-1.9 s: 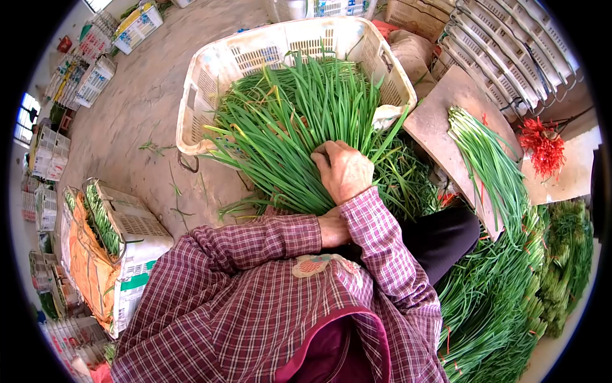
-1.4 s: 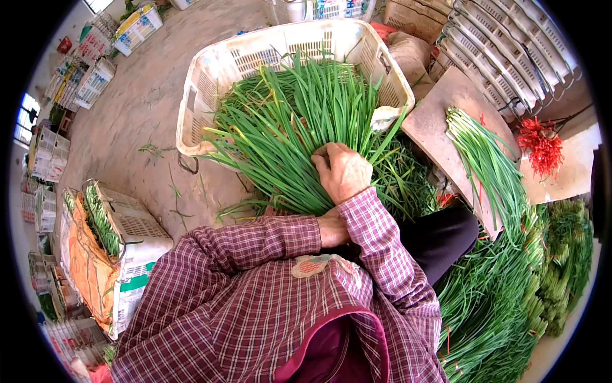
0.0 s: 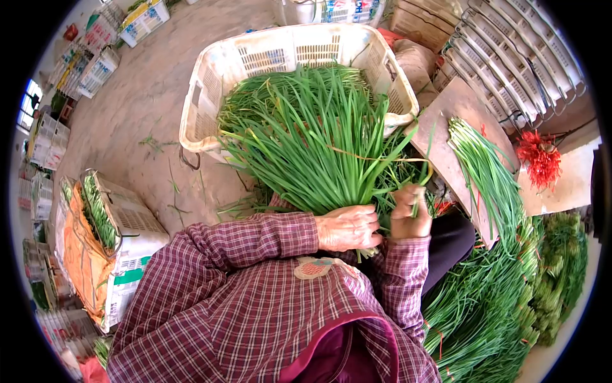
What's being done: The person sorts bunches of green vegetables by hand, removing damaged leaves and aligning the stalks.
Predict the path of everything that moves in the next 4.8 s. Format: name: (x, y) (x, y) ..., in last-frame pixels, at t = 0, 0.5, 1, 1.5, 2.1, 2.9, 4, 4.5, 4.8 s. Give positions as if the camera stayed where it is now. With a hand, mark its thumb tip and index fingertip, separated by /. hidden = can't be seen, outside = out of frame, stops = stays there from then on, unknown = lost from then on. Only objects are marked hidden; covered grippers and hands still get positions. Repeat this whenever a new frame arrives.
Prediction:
bunch of green garlic chives: (320, 161) (320, 160) (318, 159) (318, 162) (301, 160) (320, 164) (319, 160) (322, 165) (322, 167)
left hand: (365, 241)/(368, 236) (357, 243)/(358, 235) (355, 243)/(352, 235) (350, 243)/(346, 238) (367, 245)/(375, 224) (352, 245)/(352, 239) (362, 244)/(363, 241) (365, 244)/(355, 240) (361, 252)/(352, 248)
right hand: (423, 189)/(420, 186) (367, 166)/(371, 163) (377, 172)/(377, 176) (402, 170)/(403, 164) (312, 119)/(320, 119) (411, 141)/(410, 144) (345, 172)/(358, 169) (396, 192)/(396, 191) (433, 192)/(432, 193)

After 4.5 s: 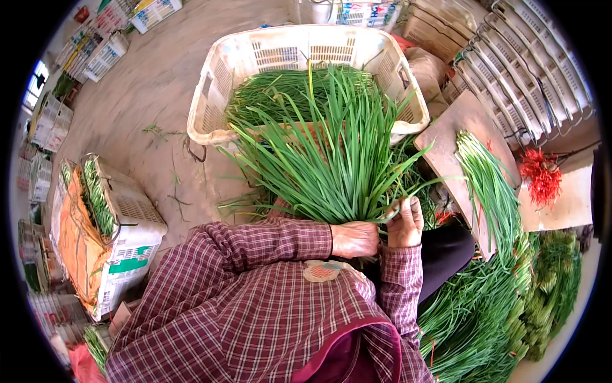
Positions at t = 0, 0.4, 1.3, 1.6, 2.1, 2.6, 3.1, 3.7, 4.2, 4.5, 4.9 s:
bunch of green garlic chives: (333, 168) (332, 169) (321, 165) (322, 165) (320, 165) (321, 166) (328, 166) (332, 171) (328, 175) (299, 166) (301, 166)
left hand: (369, 248)/(359, 244) (364, 256)/(356, 252) (375, 246)/(381, 239) (372, 248)/(379, 243) (371, 245)/(381, 239) (371, 247)/(380, 241) (377, 246)/(384, 243) (369, 251)/(363, 245) (355, 247)/(351, 244) (364, 249)/(362, 248) (371, 249)/(371, 250)
right hand: (405, 200)/(405, 199) (440, 203)/(437, 203) (343, 157)/(350, 156) (345, 151)/(348, 147) (334, 134)/(349, 132) (336, 135)/(350, 134) (371, 154)/(370, 153) (435, 188)/(435, 182) (391, 193)/(398, 185) (300, 173)/(311, 158) (302, 166)/(316, 156)

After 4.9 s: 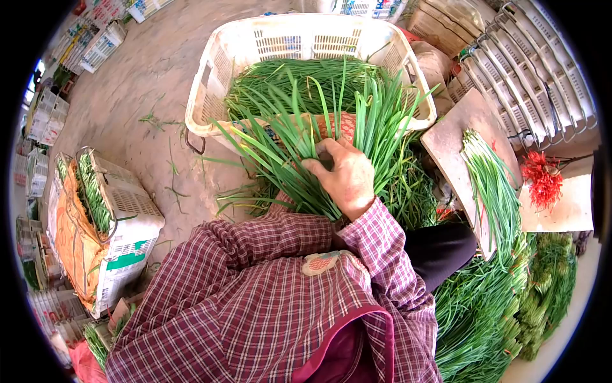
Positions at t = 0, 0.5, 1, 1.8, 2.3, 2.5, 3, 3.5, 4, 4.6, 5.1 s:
bunch of green garlic chives: (306, 161) (332, 170) (314, 153) (333, 166) (315, 165) (315, 165) (321, 167) (353, 152) (424, 57) (461, 111) (448, 120)
left hand: (375, 247)/(374, 247) (363, 242)/(362, 241) (358, 244)/(356, 240) (371, 247)/(369, 246) (377, 242)/(386, 236) (381, 237)/(392, 229) (373, 246)/(385, 240) (390, 237)/(401, 234) unknown
right hand: (310, 163)/(324, 152) (388, 188)/(390, 191) (313, 192)/(319, 174) (368, 206)/(349, 229) (334, 171)/(332, 163) (329, 168)/(329, 158) (341, 178)/(347, 176) (483, 207)/(476, 197) (489, 229)/(482, 235) (471, 199)/(473, 189) (450, 180)/(452, 181)

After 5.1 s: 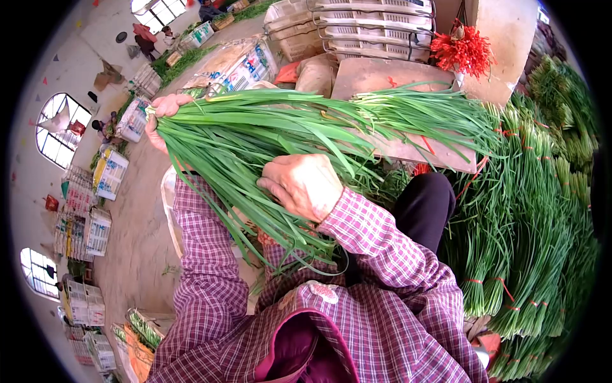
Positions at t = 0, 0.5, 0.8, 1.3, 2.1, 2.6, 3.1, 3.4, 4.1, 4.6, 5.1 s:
bunch of green garlic chives: (258, 144) (250, 149) (241, 151) (229, 150) (223, 150) (227, 149) (230, 148) (229, 146) (233, 151) (239, 144) (236, 141)
left hand: (149, 121)/(152, 108) (136, 136)/(137, 118) (130, 139)/(130, 121) (119, 137)/(120, 132) (118, 133)/(120, 130) (118, 136)/(121, 133) (119, 139)/(123, 139) (117, 138)/(121, 137) (134, 135)/(145, 123) (147, 130)/(160, 123) (149, 128)/(160, 122)
right hand: (267, 185)/(276, 182) (340, 153)/(345, 148) (312, 127)/(325, 112) (370, 135)/(377, 130) (279, 203)/(280, 194) (286, 178)/(289, 174) (325, 192)/(329, 187) (302, 189)/(310, 182) (345, 173)/(348, 165) (310, 190)/(311, 184) (285, 194)/(282, 182)

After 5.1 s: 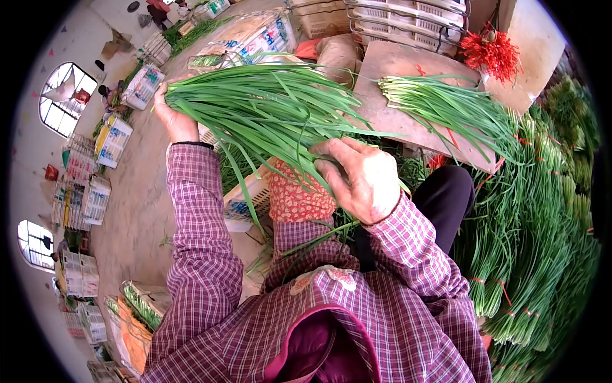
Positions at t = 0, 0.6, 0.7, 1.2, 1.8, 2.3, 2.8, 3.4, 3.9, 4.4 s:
bunch of green garlic chives: (260, 107) (259, 108) (258, 108) (281, 108) (268, 96) (266, 101) (258, 102) (260, 103) (256, 106) (257, 107)
left hand: (163, 85)/(176, 80) (162, 86)/(172, 83) (163, 86)/(174, 82) (179, 76)/(194, 72) (170, 74)/(185, 68) (160, 90)/(175, 78) (157, 89)/(174, 73) (153, 100)/(168, 87) stops
right hand: (324, 167)/(322, 154) (315, 177)/(315, 151) (313, 171)/(316, 153) (356, 166)/(356, 157) (266, 154)/(291, 156) (355, 230)/(358, 210) (319, 135)/(332, 120) (441, 129)/(426, 148) (369, 140)/(373, 134) (316, 159)/(344, 148)

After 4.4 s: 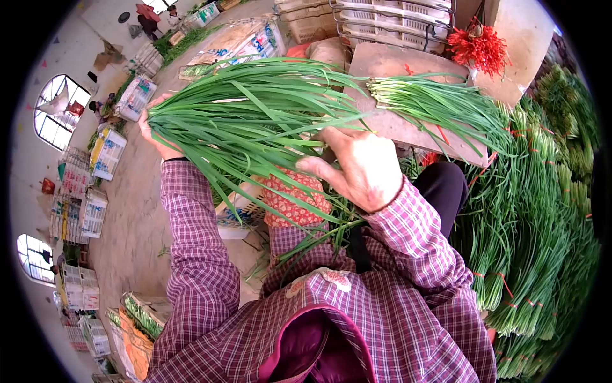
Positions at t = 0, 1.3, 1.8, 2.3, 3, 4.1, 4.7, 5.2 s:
bunch of green garlic chives: (247, 115) (248, 114) (251, 111) (258, 115) (262, 114) (253, 120) (256, 121) (259, 119)
left hand: (145, 111)/(158, 101) (148, 121)/(164, 106) (157, 119)/(166, 106) (162, 117)/(172, 105) (168, 118)/(182, 105) (154, 124)/(165, 111) stops
right hand: (303, 163)/(331, 151) (343, 176)/(347, 175) (313, 163)/(312, 144) (316, 148)/(310, 125) (286, 172)/(289, 171) (354, 159)/(357, 159) (358, 130)/(363, 115) (370, 110)/(368, 105)

